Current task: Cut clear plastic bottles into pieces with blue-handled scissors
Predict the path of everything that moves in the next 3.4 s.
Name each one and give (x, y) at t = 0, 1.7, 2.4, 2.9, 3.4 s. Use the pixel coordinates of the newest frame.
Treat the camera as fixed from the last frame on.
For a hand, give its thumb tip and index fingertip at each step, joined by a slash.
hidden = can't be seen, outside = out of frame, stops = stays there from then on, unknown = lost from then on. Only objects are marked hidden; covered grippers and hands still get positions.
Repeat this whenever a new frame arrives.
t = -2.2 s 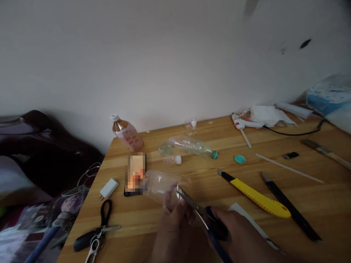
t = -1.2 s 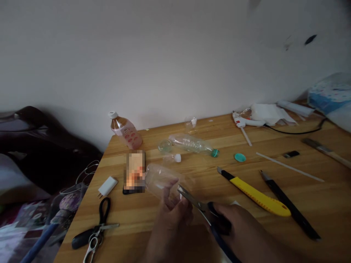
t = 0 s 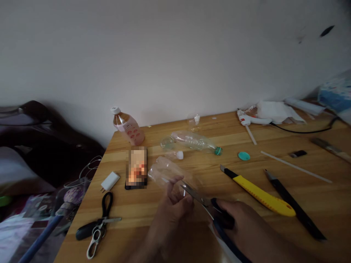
cut clear plastic bottle body: (171, 176) (178, 177) (181, 177) (181, 177) hidden
left hand: (193, 196)/(182, 179) (194, 203)/(187, 183) (198, 208)/(189, 186) (199, 211)/(193, 190) unknown
right hand: (217, 222)/(215, 226) (209, 217)/(213, 222) stops

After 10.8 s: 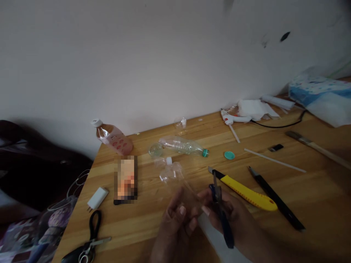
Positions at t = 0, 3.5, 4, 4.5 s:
blue-handled scissors: (220, 207) hidden hidden (206, 202)
cut clear plastic bottle body: (180, 188) (165, 166) (163, 164) (160, 164)
left hand: (188, 207)/(182, 191) (169, 183)/(171, 180) (168, 181)/(168, 177) (166, 184)/(163, 174)

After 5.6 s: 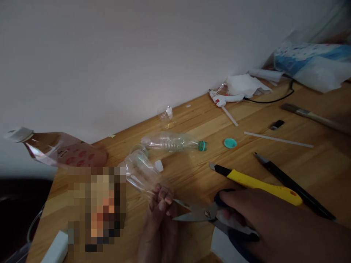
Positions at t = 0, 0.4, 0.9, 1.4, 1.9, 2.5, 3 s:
cut clear plastic bottle body: (147, 178) (148, 178) (148, 182) (150, 181) (154, 180) stops
left hand: (164, 200)/(157, 195) (167, 202)/(160, 192) (169, 205)/(163, 192) (172, 206)/(168, 195) (174, 211)/(169, 194) (173, 210)/(168, 193) (175, 212)/(168, 195)
right hand: (240, 230)/(235, 227) (239, 230)/(237, 230) (233, 229)/(232, 231) (231, 234)/(232, 236) (235, 240)/(236, 241) (234, 239)/(229, 238) (232, 233)/(230, 234)

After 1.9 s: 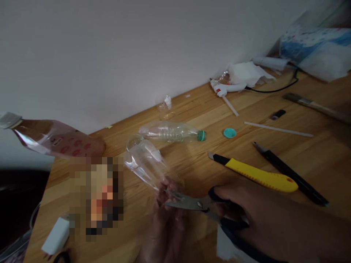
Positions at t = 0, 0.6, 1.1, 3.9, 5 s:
blue-handled scissors: (211, 208) (210, 209) (210, 207) (215, 202) (211, 203)
right hand: (231, 223)/(231, 224) (230, 222)/(225, 221) (227, 217)/(226, 218) (223, 210)/(222, 212) (221, 212)/(222, 214)

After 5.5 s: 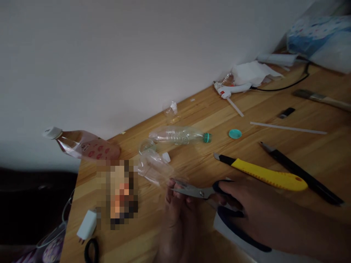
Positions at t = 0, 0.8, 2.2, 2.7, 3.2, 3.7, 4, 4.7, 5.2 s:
cut clear plastic bottle body: (159, 172) (159, 173) (160, 177) (161, 179) (160, 179) (159, 180) (160, 181) (163, 181) (159, 168)
left hand: (178, 188)/(172, 181) (181, 190)/(175, 183) (186, 193)/(178, 185) (185, 195)/(175, 186) (189, 198)/(181, 189) (191, 197)/(181, 188) (192, 197)/(182, 191) (191, 198)/(184, 184) (179, 193)/(173, 184)
right hand: (225, 208)/(225, 209) (227, 210)/(228, 208) (229, 209)/(228, 207) (228, 209)/(229, 208) (227, 214)/(224, 210) (225, 218)/(224, 211) (225, 216)/(225, 211) (223, 212)/(226, 211) (226, 214)/(228, 208)

